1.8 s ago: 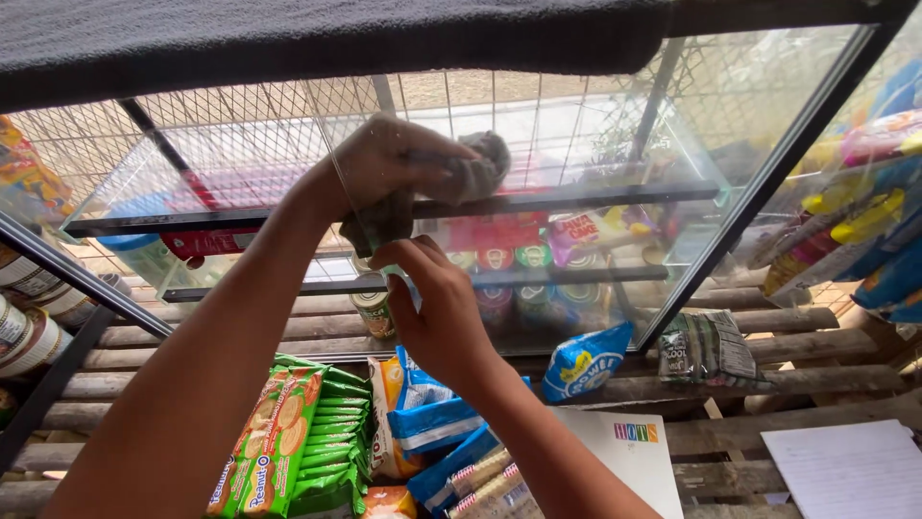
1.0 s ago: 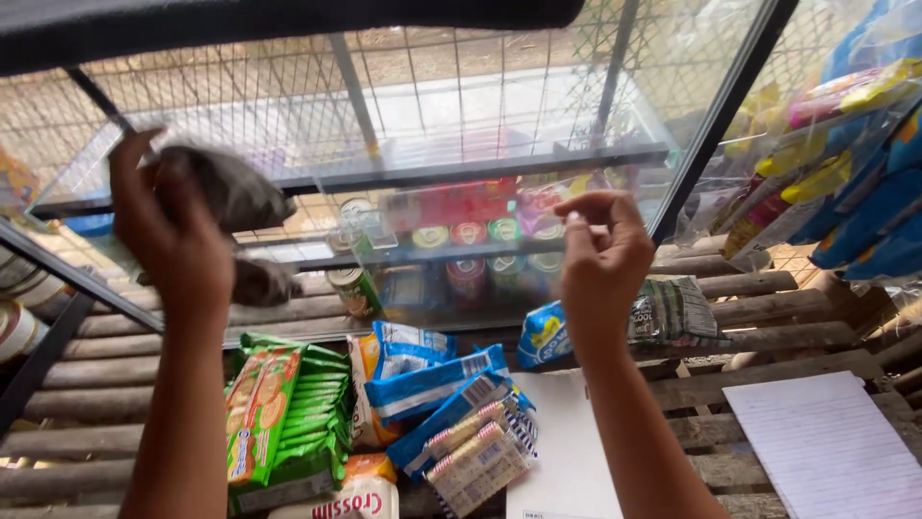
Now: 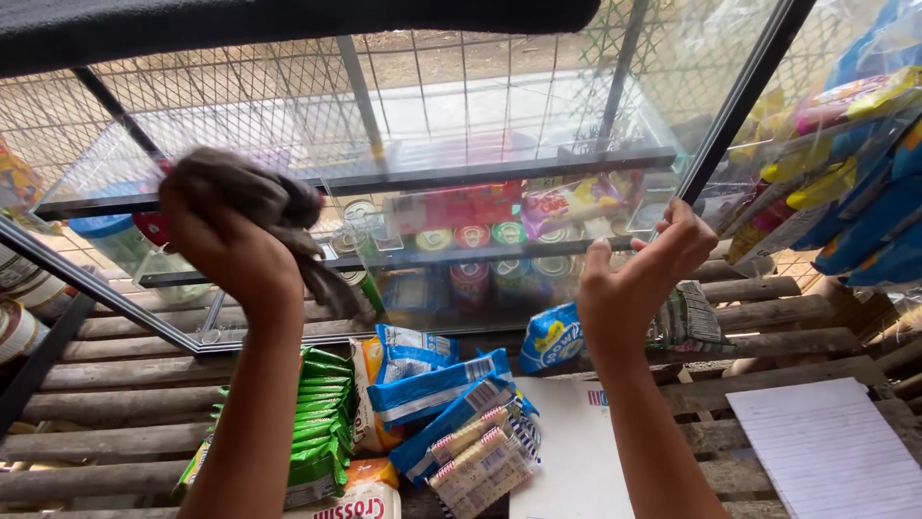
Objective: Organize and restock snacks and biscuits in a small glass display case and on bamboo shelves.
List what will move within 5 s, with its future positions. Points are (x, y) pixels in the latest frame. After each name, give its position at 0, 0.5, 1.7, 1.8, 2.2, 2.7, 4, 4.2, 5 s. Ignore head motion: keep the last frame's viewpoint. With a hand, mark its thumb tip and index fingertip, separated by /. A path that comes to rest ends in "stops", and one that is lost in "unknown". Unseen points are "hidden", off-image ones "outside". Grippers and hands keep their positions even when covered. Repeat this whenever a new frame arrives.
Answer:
grey cleaning cloth: (262, 205) (460, 154) (342, 212) (386, 286) (610, 93) (538, 252) (390, 282) (381, 282) (335, 185)
sliding glass door panel: (519, 180) (519, 180) (486, 184) (481, 192) (488, 177) (484, 179) (213, 216) (174, 230) (174, 230)
left hand: (206, 181)/(207, 163) (420, 132)/(391, 90) (264, 178)/(316, 193) (264, 174)/(319, 188) (299, 174)/(333, 182) (316, 197)/(328, 202) (389, 146)/(379, 84) (305, 149)/(324, 71) (257, 72)/(208, 8)
right hand: (612, 244)/(666, 207) (607, 246)/(653, 203) (368, 258)/(340, 225) (388, 305)/(361, 276) (526, 228)/(507, 208) (541, 318)/(526, 301) (417, 275)/(396, 207) (409, 273)/(370, 205) (309, 157)/(289, 133)

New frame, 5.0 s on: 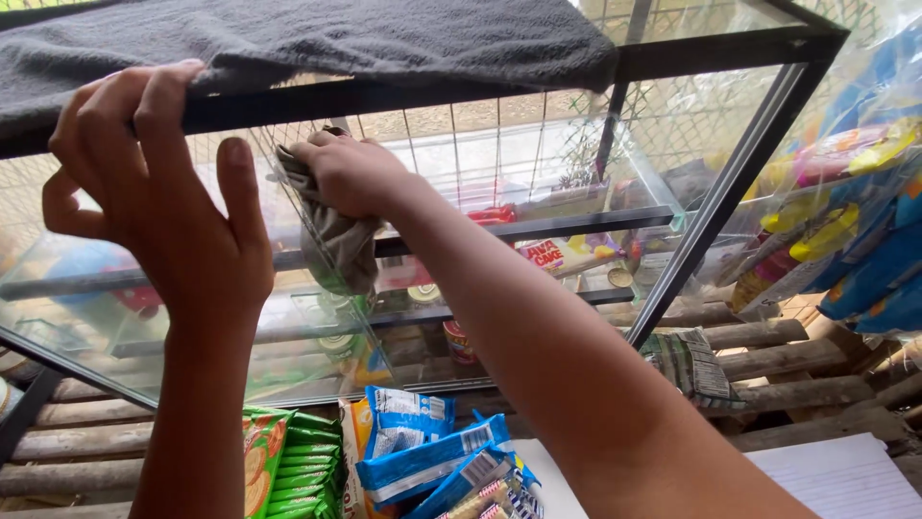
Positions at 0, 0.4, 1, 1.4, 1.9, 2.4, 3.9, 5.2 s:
grey cleaning cloth: (331, 228) (409, 225) (537, 211) (541, 263) (340, 244) (355, 307) outside outside
blue Doowee donut packet: (578, 489) (578, 489) (578, 489) (578, 489) (578, 489) (578, 489) (578, 489) (702, 410)
blue Doowee donut packet: (408, 420) (408, 420) (408, 420) (408, 420) (408, 420) (408, 420) (427, 435) (504, 420)
left hand: (237, 138)/(188, 72) (221, 150)/(163, 90) (211, 146)/(160, 85) (216, 145)/(164, 81) (228, 140)/(153, 74) (226, 151)/(156, 82) (483, 419)/(452, 398) (512, 438)/(478, 402)
right hand: (304, 201)/(285, 176) (405, 167)/(393, 138) (569, 137)/(592, 112) (557, 215)/(557, 190) (367, 187)/(335, 179) (378, 230)/(325, 213) (711, 472)/(707, 446) (677, 371)/(659, 360)

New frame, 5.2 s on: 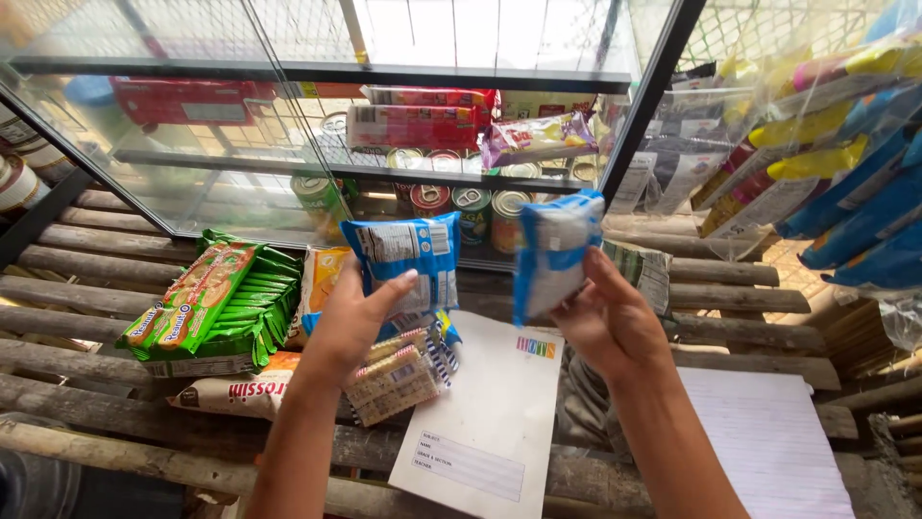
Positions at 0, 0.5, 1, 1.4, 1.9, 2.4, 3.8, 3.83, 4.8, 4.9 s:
blue Doowee donut packet: (558, 255) (570, 298) (593, 305) (596, 311) (538, 302) (558, 106) outside outside outside outside
blue Doowee donut packet: (408, 259) (463, 258) (515, 275) (535, 292) (522, 250) (502, 34) outside outside hidden hidden
left hand: (412, 277)/(399, 252) (460, 283)/(450, 232) (507, 303)/(517, 268) (510, 327)/(537, 283) (508, 337)/(521, 230) (518, 163)/(484, 37) outside outside outside (479, 44)/(426, 16)
right hand: (589, 261)/(582, 256) (591, 280)/(582, 255) (611, 273)/(600, 272) (600, 287)/(589, 272) (566, 260)/(541, 250) (576, 218)/(584, 160) (556, 40)/outside (555, 42)/outside (523, 107)/(576, 14) (532, 155)/(555, 87)

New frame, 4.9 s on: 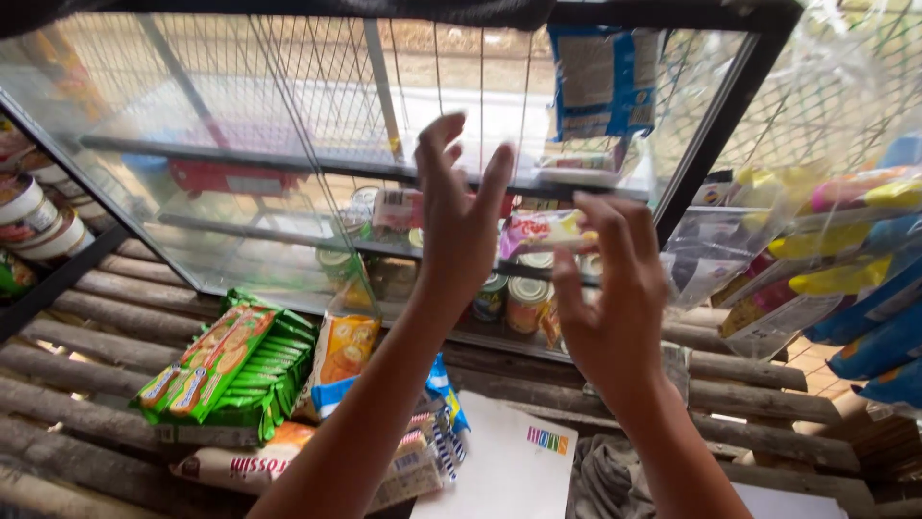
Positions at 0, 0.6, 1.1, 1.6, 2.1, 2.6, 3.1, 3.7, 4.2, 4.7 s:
blue Doowee donut packet: (447, 399) (447, 399) (447, 399) (447, 399) (447, 399) (476, 369) (518, 354) (546, 332) (572, 209) (619, 116)
clear striped-edge cracker packs: (415, 461) (415, 461) (384, 489) (389, 488) (399, 486) (410, 483) (425, 487) stops
left hand: (509, 155)/(462, 124) (459, 466)/(422, 388) (421, 504)/(375, 427) outside/(365, 443) outside/(375, 451) outside/(381, 445) (466, 429)/(458, 359) (538, 380)/(551, 333) (583, 233)/(534, 187) (624, 123)/(595, 72)
right hand: (555, 256)/(579, 200) (479, 483)/(483, 416) (445, 472)/(443, 413) (451, 407)/(448, 395) (452, 421)/(450, 384) (491, 393)/(490, 380) (575, 378)/(562, 360) (623, 361)/(596, 347) (609, 361)/(622, 286) (634, 318)/(635, 288)

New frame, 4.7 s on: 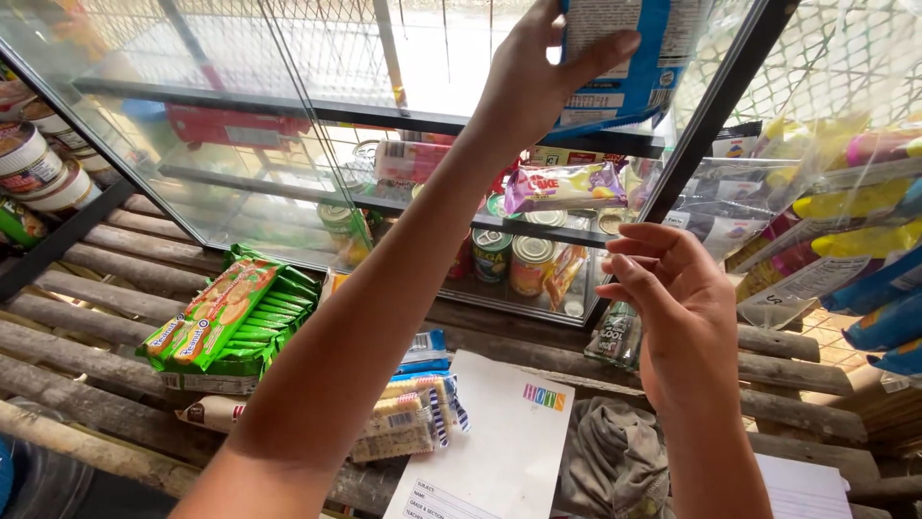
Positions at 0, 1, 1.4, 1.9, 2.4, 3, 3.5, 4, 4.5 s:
pair of long blue cookie packs: (422, 352) (422, 352) (376, 370) (349, 357) (347, 304) (319, 321) (436, 311) (372, 330) (363, 339)
clear striped-edge cracker packs: (411, 417) (411, 417) (375, 431) (398, 396) (411, 333) (373, 376) (368, 377) (375, 443) (370, 446)
left hand: (625, 52)/outside (593, 92)/(526, 47) (371, 307)/(336, 278) (332, 379)/(307, 343) (340, 364)/(339, 320) (363, 381)/(348, 335) (353, 392)/(348, 346) (367, 430)/(360, 412) (362, 434)/(354, 421)
right hand: (622, 259)/(626, 231) (554, 284)/(556, 251) (395, 428)/(406, 339) (414, 387)/(417, 358) (445, 320)/(448, 294) (419, 344)/(404, 329) (475, 305)/(470, 305) (419, 319)/(416, 307) (378, 340)/(386, 301)

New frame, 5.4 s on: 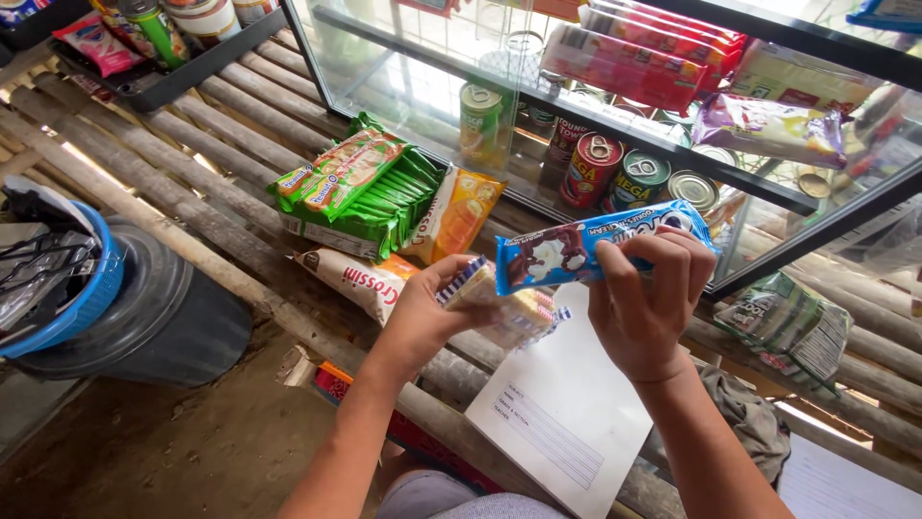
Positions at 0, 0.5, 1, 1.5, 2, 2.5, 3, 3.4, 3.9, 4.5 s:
pair of long blue cookie packs: (601, 245) (663, 101) outside outside outside outside outside outside outside outside
clear striped-edge cracker packs: (500, 301) (518, 289) (567, 214) (566, 203) (561, 212) (523, 217) (512, 215) (525, 189) (598, 122) outside
left hand: (501, 318)/(494, 275) (514, 304)/(507, 265) (551, 216)/(540, 177) (551, 200)/(540, 165) (545, 208)/(537, 169) (508, 214)/(497, 179) (497, 211)/(484, 179) (509, 184)/(498, 153) (610, 95)/(597, 77) (473, 160)/(476, 146)
right hand: (597, 258)/(597, 244) (677, 151)/(696, 112) outside outside outside outside outside outside (605, 138)/(608, 95) outside

